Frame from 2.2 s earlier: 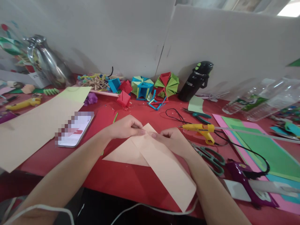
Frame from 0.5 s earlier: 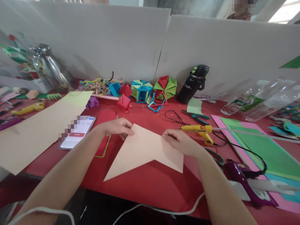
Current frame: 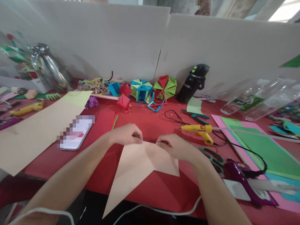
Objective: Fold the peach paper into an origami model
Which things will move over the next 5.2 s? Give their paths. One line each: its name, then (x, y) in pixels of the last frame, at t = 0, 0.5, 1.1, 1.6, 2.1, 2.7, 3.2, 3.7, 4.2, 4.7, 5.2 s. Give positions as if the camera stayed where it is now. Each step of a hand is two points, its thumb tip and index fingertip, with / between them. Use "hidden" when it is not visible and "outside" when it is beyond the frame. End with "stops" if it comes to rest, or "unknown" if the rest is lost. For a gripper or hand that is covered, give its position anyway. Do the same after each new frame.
peach paper folded into a triangle: (134, 166) (132, 157) (129, 150) (124, 162) (137, 150) (133, 153) (130, 146) (123, 138) (121, 152) (132, 144) (132, 135)
left hand: (142, 142)/(141, 145) (138, 135)/(139, 138) (132, 130)/(130, 133) (147, 136)/(147, 140) (119, 130)/(119, 133) (140, 130)/(140, 134) (136, 127)/(137, 130) (124, 119)/(125, 121) (148, 133)/(148, 136) (124, 125)/(123, 128) (130, 116)/(130, 118)
right hand: (158, 143)/(158, 148) (158, 140)/(159, 145) (166, 130)/(167, 136) (157, 134)/(157, 138) (174, 126)/(174, 130) (162, 134)/(159, 133) (161, 137)/(161, 141) (166, 129)/(162, 128) (153, 135)/(153, 140) (168, 129)/(166, 132) (169, 127)/(167, 129)

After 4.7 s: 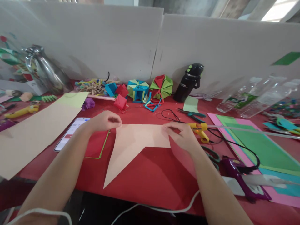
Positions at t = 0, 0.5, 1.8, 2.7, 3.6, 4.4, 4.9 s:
peach paper folded into a triangle: (129, 144) (129, 134) (120, 135) (139, 135) (129, 151) (131, 152) (133, 147)
left hand: (121, 125)/(120, 128) (126, 116)/(126, 118) (125, 117)/(123, 120) (138, 131)/(139, 123) (141, 137)/(147, 131) (141, 134)/(145, 128) (140, 130)/(141, 123)
right hand: (164, 128)/(162, 131) (165, 126)/(163, 128) (150, 141)/(142, 133) (160, 135)/(164, 127) (158, 134)/(157, 136) (154, 131)/(157, 124) (158, 134)/(155, 134)

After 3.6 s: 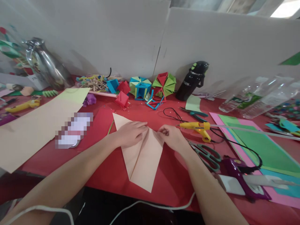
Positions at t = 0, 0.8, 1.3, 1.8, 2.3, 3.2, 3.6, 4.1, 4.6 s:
peach paper folded into a triangle: (130, 149) (133, 149) (134, 145) (132, 147) (128, 123) (137, 143) (137, 143) (133, 118) (133, 118)
rectangular peach paper strip: hidden hidden hidden hidden hidden (156, 141) (156, 141) (155, 132) (154, 132)
left hand: (142, 134)/(149, 129) (142, 131)/(146, 125) (142, 127)/(143, 121) (137, 134)/(145, 130) (142, 135)/(148, 129) (145, 135)/(146, 128) (145, 135)/(146, 127) (143, 134)/(146, 126) (143, 133)/(145, 124)
right hand: (159, 133)/(159, 134) (156, 129)/(159, 122) (159, 132)/(157, 132) (159, 122)/(160, 115) (154, 130)/(152, 135) (158, 132)/(156, 132) stops

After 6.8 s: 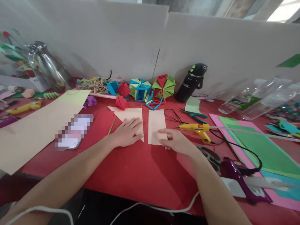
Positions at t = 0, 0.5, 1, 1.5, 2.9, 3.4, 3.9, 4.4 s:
left hand: (143, 135)/(142, 122) (149, 144)/(145, 121) (152, 143)/(149, 120) (154, 140)/(158, 127) (135, 133)/(132, 123) (146, 142)/(137, 131) (149, 145)/(137, 134) (149, 146)/(137, 134)
right hand: (159, 141)/(156, 133) (156, 137)/(152, 136) (154, 144)/(149, 144) (153, 143)/(151, 146) (171, 139)/(178, 133) (151, 139)/(155, 140) (150, 143)/(155, 143) (150, 141)/(155, 143)

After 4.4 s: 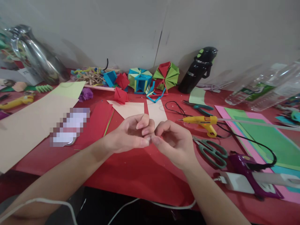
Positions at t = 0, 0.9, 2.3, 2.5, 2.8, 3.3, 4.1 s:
left hand: (151, 143)/(137, 129) (146, 143)/(135, 128) (152, 143)/(137, 130) (151, 143)/(136, 130) (150, 143)/(136, 130) (149, 143)/(136, 130) (145, 143)/(134, 128)
right hand: (152, 137)/(158, 139) (153, 138)/(158, 140) (151, 138)/(158, 140) (152, 139)/(158, 141) (151, 139)/(158, 141) (152, 140)/(158, 141) (172, 135)/(172, 135)

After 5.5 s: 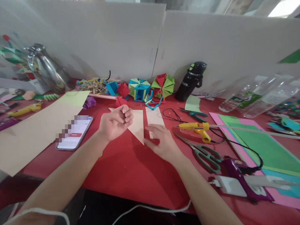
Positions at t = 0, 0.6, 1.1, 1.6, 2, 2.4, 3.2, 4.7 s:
peach paper folded into a triangle: (136, 123) (135, 119) (147, 105) (162, 119) (174, 135) (168, 129) (159, 121) (160, 123)
left hand: (124, 123)/(122, 114) (127, 123)/(133, 114) (140, 111)/(141, 113) (157, 120)/(156, 117) (173, 162)/(160, 117) (159, 129)/(153, 115) (161, 133)/(149, 116) (130, 101)/(142, 108)
right hand: (145, 139)/(145, 129) (152, 134)/(146, 131) (180, 133)/(183, 117) (189, 138)/(180, 132) (185, 140)/(191, 150) (187, 140)/(186, 144) (161, 162)/(170, 132) (178, 135)/(173, 127)

